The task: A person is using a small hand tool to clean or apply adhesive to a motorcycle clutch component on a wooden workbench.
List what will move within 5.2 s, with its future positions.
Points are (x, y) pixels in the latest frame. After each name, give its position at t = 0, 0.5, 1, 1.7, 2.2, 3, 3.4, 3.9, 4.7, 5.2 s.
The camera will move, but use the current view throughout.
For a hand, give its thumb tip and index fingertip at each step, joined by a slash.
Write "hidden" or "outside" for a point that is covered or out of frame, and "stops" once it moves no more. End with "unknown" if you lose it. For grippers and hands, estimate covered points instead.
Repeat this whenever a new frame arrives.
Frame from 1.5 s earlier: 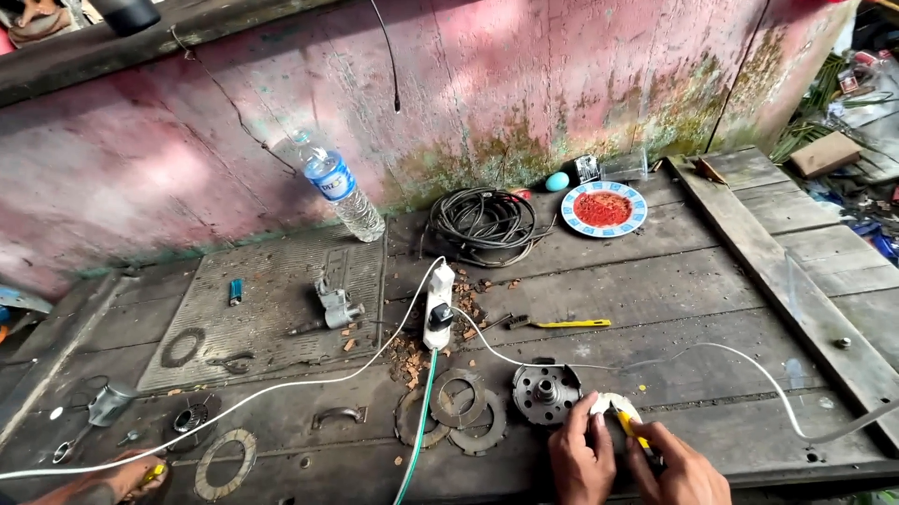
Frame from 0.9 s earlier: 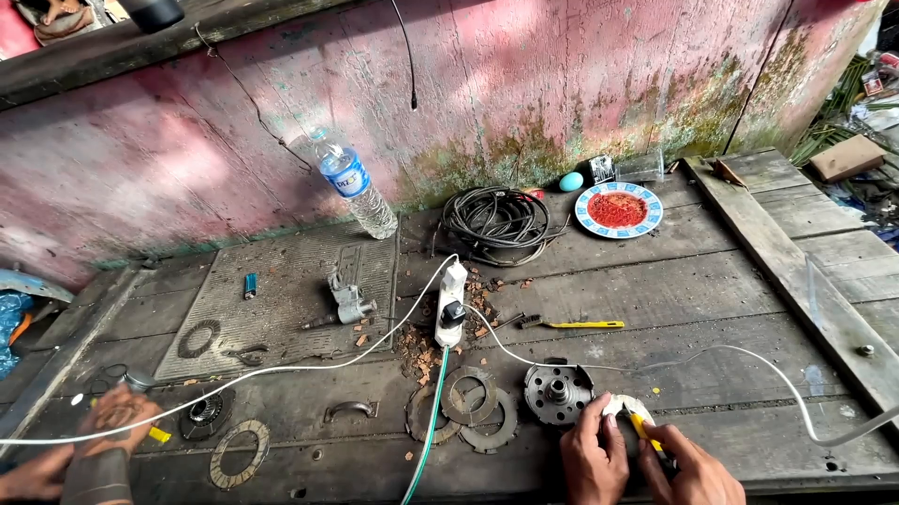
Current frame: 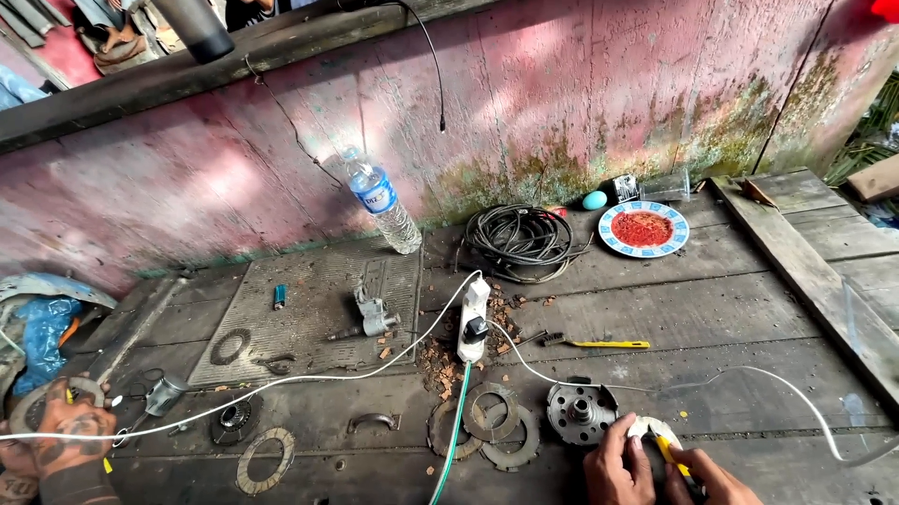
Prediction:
yellow and black utility knife: (674, 457) (673, 458) (663, 465) (667, 466) (675, 461) (672, 463) (699, 464) (669, 466) stops
left hand: (636, 439)/(634, 414) (636, 437)/(633, 412) (632, 442)/(630, 420) (633, 441)/(632, 419) (633, 440)/(634, 420) (634, 442)/(634, 420) (644, 444)/(632, 413) (636, 446)/(630, 429) stops
right hand: (671, 467)/(666, 455) (668, 467)/(668, 453) (661, 482)/(659, 461) (666, 480)/(666, 465) (673, 471)/(673, 459) (672, 473)/(671, 458) (692, 479)/(695, 462) (671, 481)/(671, 461) stops

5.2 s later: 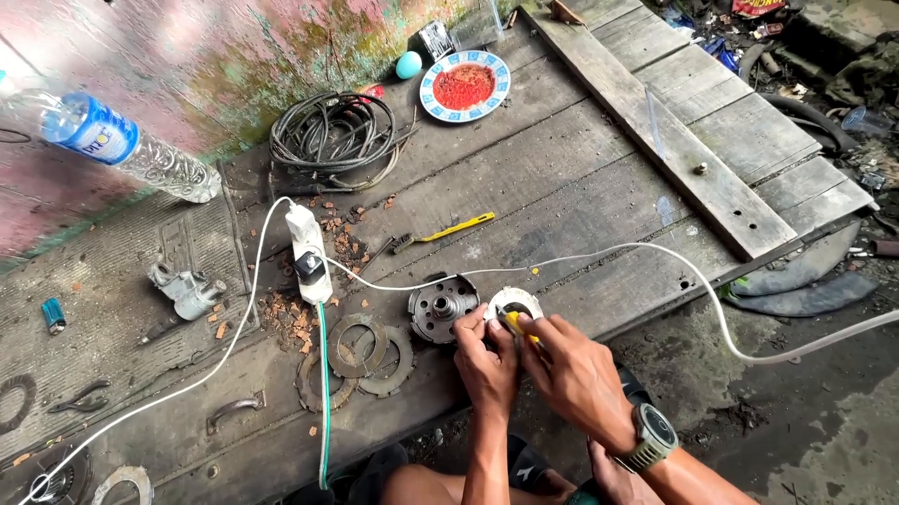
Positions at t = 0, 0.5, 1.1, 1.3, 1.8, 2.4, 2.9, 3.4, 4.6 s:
yellow and black utility knife: (525, 330) (525, 328) (523, 329) (518, 333) (518, 333) (532, 317) (503, 290) (552, 305) (527, 333)
right hand: (529, 338)/(525, 325) (526, 341)/(524, 325) (524, 344)/(519, 326) (521, 346)/(518, 328) (521, 347)/(518, 330) (526, 338)/(524, 322) (511, 311)/(503, 278) (551, 312)/(547, 299) (524, 349)/(521, 334)

